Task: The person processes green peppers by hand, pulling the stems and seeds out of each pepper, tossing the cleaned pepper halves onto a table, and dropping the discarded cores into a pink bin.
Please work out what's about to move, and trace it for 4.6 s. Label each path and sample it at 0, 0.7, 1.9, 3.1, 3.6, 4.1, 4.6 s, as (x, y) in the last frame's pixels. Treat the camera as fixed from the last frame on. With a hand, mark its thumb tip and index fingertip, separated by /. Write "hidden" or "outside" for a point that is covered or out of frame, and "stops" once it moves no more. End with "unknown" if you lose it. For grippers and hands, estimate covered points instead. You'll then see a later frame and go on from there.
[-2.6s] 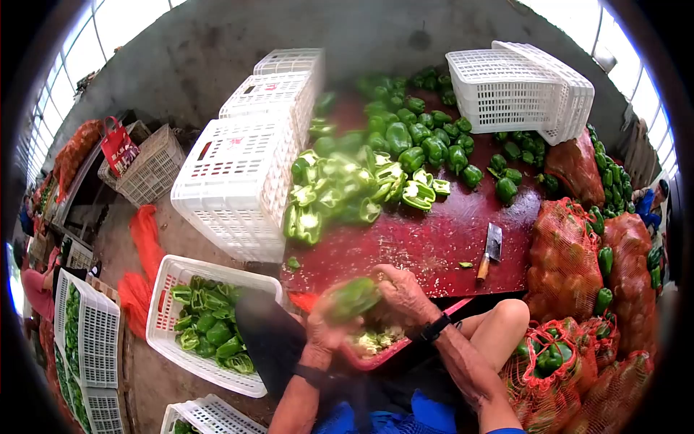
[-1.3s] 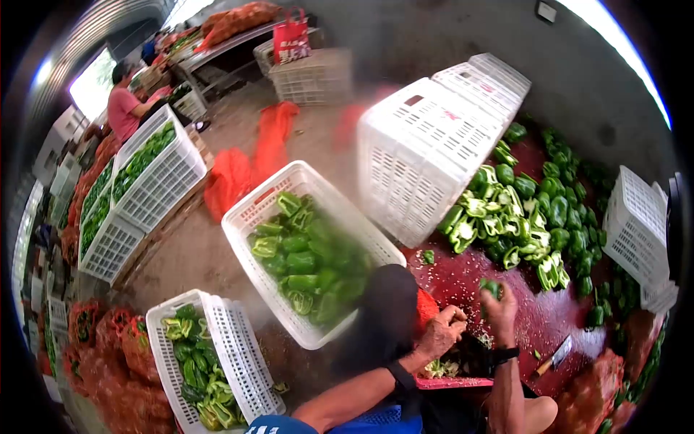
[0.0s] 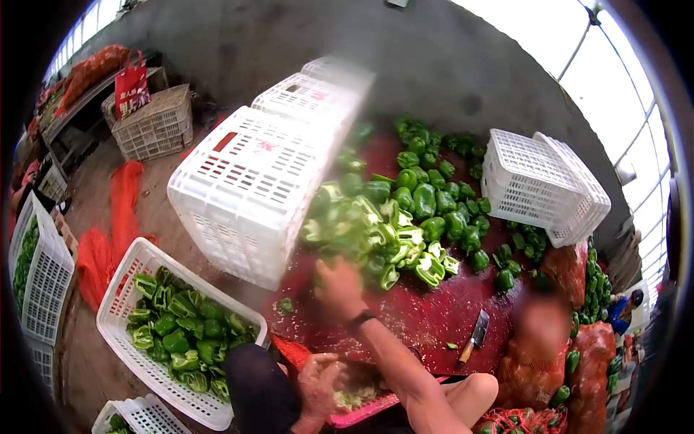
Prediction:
green pepper half: (322, 279) (372, 293) (339, 375) hidden hidden (356, 383) (355, 383)
left hand: (335, 365)/(334, 359) (331, 368)/(329, 361) (323, 357)/(337, 353) (351, 369)/(355, 366) (353, 372)/(353, 368) (351, 374)/(359, 365) (345, 366)/(353, 359)
right hand: (322, 287)/(323, 261) (373, 308)/(379, 286) (345, 388)/(339, 383) (348, 391)/(352, 381) (347, 381)/(353, 376) (368, 379)/(367, 379) (363, 395)/(354, 384)

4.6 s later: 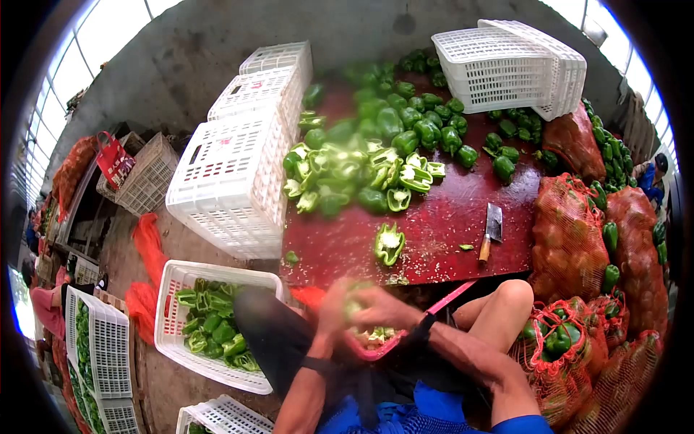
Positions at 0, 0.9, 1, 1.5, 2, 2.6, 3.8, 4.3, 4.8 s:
green pepper half: (356, 302) (359, 290) (359, 288) (348, 288) (332, 283) (334, 244) hidden hidden hidden
green pepper half: (388, 244) (388, 244) (388, 244) (388, 244) (388, 244) (388, 244) (379, 248) (369, 280) (357, 316)
left hand: (343, 289)/(353, 282) (345, 291)/(356, 280) (341, 290)/(355, 283) (333, 285)/(337, 272) (324, 282)/(335, 276) (367, 300)/(366, 304) (356, 294)/(355, 290) (343, 286)/(348, 280) (351, 295)/(356, 290)
right hand: (358, 309)/(351, 302) (343, 306)/(346, 300) (344, 316)/(344, 308) (355, 291)/(362, 291) (346, 288)/(342, 279) (333, 254)/(330, 232) (382, 245)/(390, 229) (347, 305)/(351, 292) (353, 311)/(351, 295)

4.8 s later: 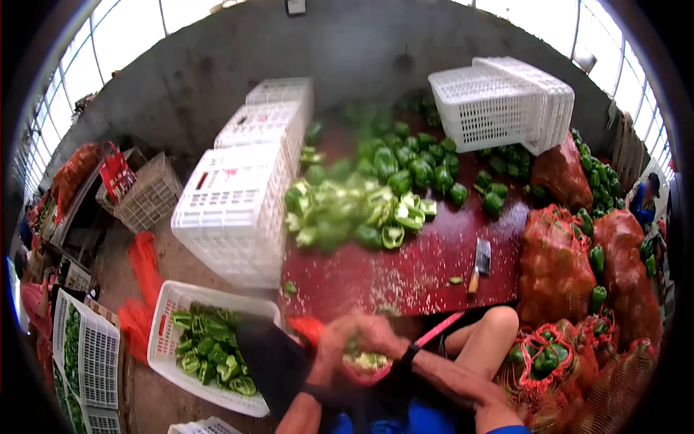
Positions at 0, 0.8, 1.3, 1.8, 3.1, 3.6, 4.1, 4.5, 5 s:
green pepper half: (352, 343) (355, 329) (354, 331) (367, 377) (249, 274) hidden hidden hidden hidden
green pepper half: (368, 235) (368, 235) (368, 235) (368, 235) (368, 235) (362, 236) (347, 310) (330, 332) (339, 329)
left hand: (348, 324)/(352, 319) (350, 330)/(354, 306) (334, 317)/(343, 313) (290, 303)/(297, 292) (334, 319)/(332, 315) (336, 312)/(335, 309) (315, 303)/(329, 297) (313, 313)/(321, 309) (339, 320)/(334, 308)
right hand: (349, 339)/(348, 324) (360, 322)/(359, 310) (362, 324)/(357, 314) (370, 315)/(368, 319) (275, 272)/(272, 268) (360, 244)/(365, 232) (352, 317)/(346, 298) (339, 329)/(345, 325) (346, 334)/(343, 339)

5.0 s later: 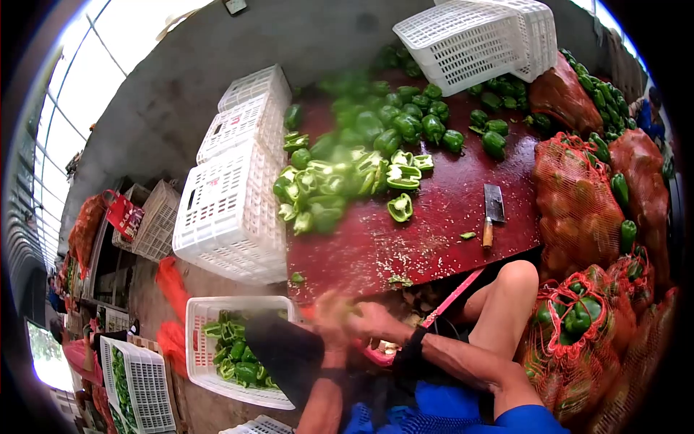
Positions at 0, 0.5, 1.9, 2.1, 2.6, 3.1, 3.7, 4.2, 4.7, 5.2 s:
green pepper half: (345, 312) (351, 312) (330, 303) (334, 265) (266, 257) hidden hidden hidden hidden hidden
green pepper half: (400, 207) (400, 207) (400, 207) (400, 207) (400, 207) (400, 209) (410, 200) (385, 213) (351, 302) (354, 306)
left hand: (340, 305)/(335, 292) (352, 308)/(355, 295) (332, 303)/(342, 296) (326, 298)/(337, 292) (355, 304)/(359, 299) (324, 282)/(312, 276) (413, 276)/(407, 257) (386, 288)/(379, 268) (341, 278)/(360, 270) (343, 291)/(354, 286)
right hand: (347, 319)/(349, 323) (355, 315)/(347, 302) (335, 318)/(339, 298) (341, 286)/(344, 267) (265, 269)/(267, 251) (390, 205)/(386, 200) (406, 198)/(410, 188) (390, 204)/(387, 209) (357, 301)/(354, 284) (357, 303)/(356, 288)

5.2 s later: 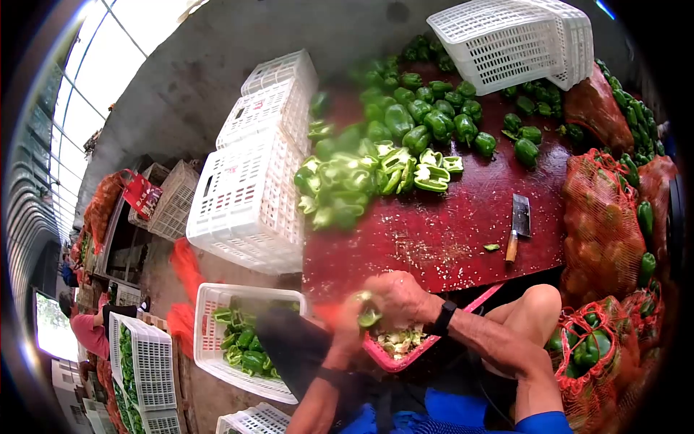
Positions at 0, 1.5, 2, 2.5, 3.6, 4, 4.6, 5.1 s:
cleaver with wooden handle: (518, 225) (518, 225) (518, 225) (518, 225) (518, 220) (485, 231) (382, 279) (379, 312)
green pepper half: (368, 311) (360, 294) (390, 256) (425, 240) hidden hidden hidden hidden
left hand: (358, 297)/(370, 292) (349, 288)/(359, 287) (395, 300)/(393, 286) (392, 302)/(393, 293) (316, 252)/(319, 239) (273, 216)/(280, 215) (276, 227)/(278, 227) (293, 218)/(295, 216)
right hand: (372, 311)/(372, 295) (376, 301)/(373, 295) (400, 261)/(389, 239) (424, 232)/(427, 228) (501, 226)/(514, 225) (473, 253)/(480, 253) (400, 307)/(398, 295) (399, 326)/(400, 316)

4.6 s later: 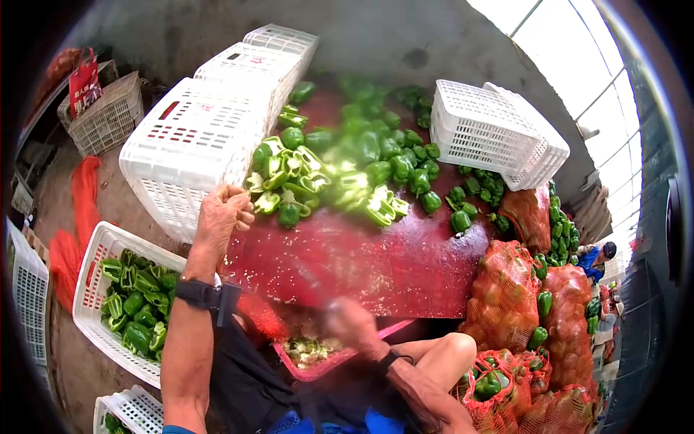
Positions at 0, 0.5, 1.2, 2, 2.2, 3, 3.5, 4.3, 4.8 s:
cleaver with wooden handle: (314, 286) (305, 318) (425, 254) stops
green pepper half: hidden hidden hidden (352, 217) (348, 231) (358, 237) (349, 222) (318, 202) hidden
left hand: (246, 194)/(246, 195) (269, 193)/(270, 191) (290, 184)/(288, 186) (348, 203)/(349, 200) (344, 213)/(348, 210) (355, 219)/(357, 219) (343, 223)/(346, 213) (314, 287)/(316, 280) (309, 271)/(307, 271)
right hand: (334, 319)/(335, 306) (330, 337)/(331, 327) (393, 215)/(399, 218) (360, 228)/(357, 207) (356, 234)/(357, 216) (364, 229)/(365, 221) (365, 229)/(360, 216) (313, 195)/(315, 184) (314, 194)/(310, 191)

